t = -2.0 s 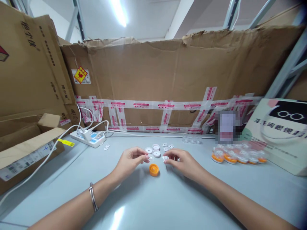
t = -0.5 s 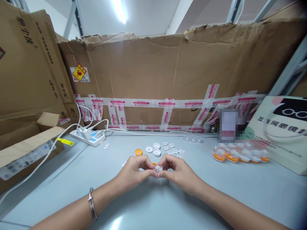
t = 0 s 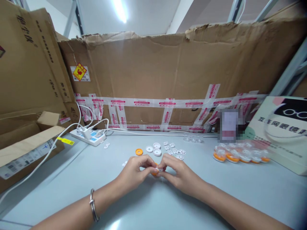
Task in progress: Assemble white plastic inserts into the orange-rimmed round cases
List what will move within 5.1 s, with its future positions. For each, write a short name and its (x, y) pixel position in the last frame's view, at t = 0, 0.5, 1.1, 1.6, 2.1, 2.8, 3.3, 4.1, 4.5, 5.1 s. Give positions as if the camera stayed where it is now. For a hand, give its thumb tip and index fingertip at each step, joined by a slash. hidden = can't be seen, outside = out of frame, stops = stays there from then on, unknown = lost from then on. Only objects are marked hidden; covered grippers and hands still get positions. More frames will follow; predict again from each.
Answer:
white plastic holder insert: (156, 169) (156, 163) (156, 163) (156, 162) (156, 162) (156, 162) (156, 163) (158, 163) hidden hidden
white perforated basket insert: (170, 153) (170, 153) (168, 154) (170, 150) (169, 150) (164, 154) (158, 162) hidden hidden hidden
left hand: (157, 168)/(158, 169) (155, 164)/(154, 165) (154, 164)/(154, 165) (154, 164)/(154, 164) (153, 164)/(154, 164) (154, 164)/(155, 164) (155, 164)/(156, 161) (157, 173)/(156, 163) (156, 174)/(155, 169) (156, 173)/(154, 170)
right hand: (159, 171)/(160, 173) (169, 155)/(167, 152) (167, 155)/(173, 158) (168, 149)/(170, 149) (168, 147)/(167, 148) (165, 155)/(162, 151) (157, 165)/(155, 160) (160, 165)/(157, 162) (157, 166)/(148, 165) (158, 165)/(147, 166)

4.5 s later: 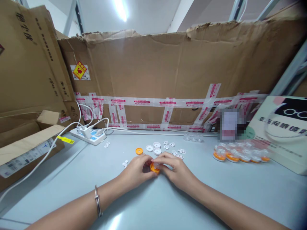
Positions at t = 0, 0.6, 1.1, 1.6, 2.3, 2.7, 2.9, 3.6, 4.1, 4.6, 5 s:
white plastic holder insert: hidden hidden hidden (155, 164) (152, 161) (153, 158) (153, 158) (154, 158) (153, 157) (156, 158) (157, 161)
clear plastic cover: (200, 139) (200, 139) (200, 139) (200, 139) (200, 139) (200, 139) (200, 139) (200, 138) (198, 138) (159, 153) (160, 154)
left hand: (157, 173)/(155, 168) (157, 172)/(155, 169) (156, 173)/(156, 169) (157, 173)/(156, 169) (157, 171)/(154, 164) (157, 168)/(153, 161) (157, 169)/(153, 162) (157, 168)/(155, 163) (156, 168)/(155, 162) (160, 168)/(159, 162) (161, 171)/(163, 167)
right hand: (158, 165)/(149, 164) (159, 165)/(148, 165) (159, 166)/(148, 167) (164, 153)/(159, 146) (175, 147)/(171, 148) (172, 147)/(169, 148) (173, 148)/(170, 149) (198, 137)/(194, 132) (197, 138)/(191, 130) (163, 152)/(162, 145) (161, 158)/(156, 149)

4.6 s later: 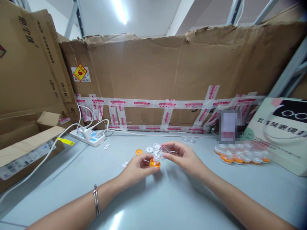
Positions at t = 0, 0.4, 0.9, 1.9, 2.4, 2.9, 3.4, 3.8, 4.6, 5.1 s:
orange round case body: (155, 164) (157, 167) (157, 169) (156, 166) (155, 166) (155, 161) (156, 163) (156, 161) (158, 163) (208, 153)
white plastic holder insert: (156, 159) (157, 162) (158, 164) (158, 161) (159, 160) (159, 155) (160, 156) (160, 154) (162, 156) hidden
clear plastic cover: (159, 154) (160, 156) (159, 161) (159, 160) (161, 159) (161, 153) (162, 153) (161, 152) (164, 155) (209, 146)
left hand: (160, 169)/(159, 163) (161, 173)/(163, 168) (161, 173)/(162, 169) (161, 172)/(161, 162) (160, 173)/(162, 162) (160, 169)/(156, 158) (160, 169)/(158, 161) (161, 166)/(156, 160) (161, 174)/(156, 157) (144, 150)/(144, 145)
right hand: (163, 154)/(162, 147) (161, 160)/(156, 151) (160, 163)/(152, 155) (160, 163)/(152, 156) (159, 163)/(154, 155) (159, 156)/(156, 149) (161, 159)/(156, 149) (160, 157)/(156, 148) (161, 157)/(163, 154) (205, 147)/(207, 145)

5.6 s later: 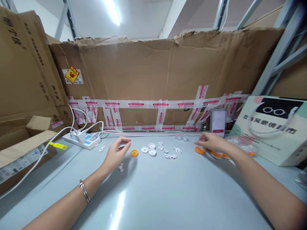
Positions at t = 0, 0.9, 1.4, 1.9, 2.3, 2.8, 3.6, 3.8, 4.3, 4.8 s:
orange round case body: (200, 150) (199, 150) (172, 150) (154, 170) (156, 171) (149, 159) (153, 163) stops
white plastic holder insert: hidden hidden (177, 146) (159, 161) (160, 161) (157, 156) (158, 158) (157, 159) (159, 160) hidden
clear plastic cover: (201, 144) (200, 144) (178, 146) (160, 161) (161, 161) (158, 156) (158, 156) (157, 157) (159, 159) (158, 160)
left hand: (131, 143)/(131, 142) (132, 144)/(132, 144) (145, 157)/(146, 154) (157, 175)/(156, 163) (155, 174)/(155, 168) (153, 165)/(153, 152) (157, 170)/(154, 162) (156, 167)/(154, 161) stops
right hand: (196, 143)/(200, 143) (196, 144)/(199, 144) (174, 147)/(172, 147) (156, 165)/(158, 158) (161, 157)/(158, 158) (155, 160)/(155, 155) (154, 156)/(154, 160) (155, 156)/(155, 160) (158, 152)/(161, 162) (154, 159)/(158, 163)

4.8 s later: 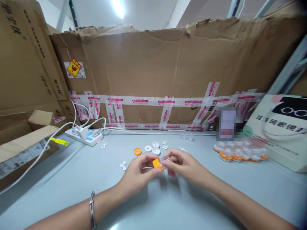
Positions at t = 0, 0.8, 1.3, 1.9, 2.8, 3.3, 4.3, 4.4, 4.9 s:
orange round case body: (158, 165) (158, 165) (159, 170) (195, 150) (197, 151) (178, 157) (160, 167) (160, 166) (159, 171)
clear plastic cover: (165, 162) (166, 164) (168, 166) hidden hidden hidden (169, 168) (169, 167) (167, 170)
left hand: (162, 170)/(160, 162) (162, 172)/(160, 162) (161, 178)/(163, 163) (131, 145)/(132, 140) (104, 146)/(103, 145) (149, 157)/(149, 148) (161, 175)/(163, 167) (161, 175)/(162, 167) (166, 179)/(158, 172)
right hand: (161, 160)/(164, 164) (161, 160)/(163, 165) (156, 165)/(155, 163) (196, 148)/(200, 148) (193, 147)/(197, 150) (170, 150)/(176, 158) (160, 171)/(161, 166) (161, 169)/(162, 167) (161, 177)/(160, 174)

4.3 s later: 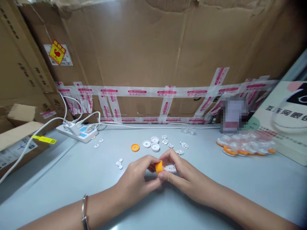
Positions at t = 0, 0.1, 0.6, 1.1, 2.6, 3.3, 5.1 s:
orange round case body: (159, 167) (159, 167) (159, 172) (161, 171) (161, 160) (157, 164) (159, 168)
white plastic holder insert: (170, 169) (169, 167) (166, 170) (168, 168) (168, 158) (165, 162) (164, 163)
clear plastic cover: (170, 169) (169, 167) (167, 170) (169, 167) (169, 157) (165, 162) (165, 162)
orange round gear lid: hidden hidden (155, 172) (157, 176) (153, 164) (152, 166) (157, 170)
left hand: (160, 177)/(162, 167) (161, 176)/(161, 167) (166, 181)/(156, 172) (163, 183)/(159, 173) (160, 173)/(152, 162) (163, 177)/(151, 164) (159, 167)/(156, 163)
right hand: (160, 172)/(161, 166) (160, 171)/(162, 167) (160, 179)/(159, 175) (163, 178)/(157, 170) (161, 158)/(159, 155) (157, 166)/(155, 160) (166, 151)/(164, 160)

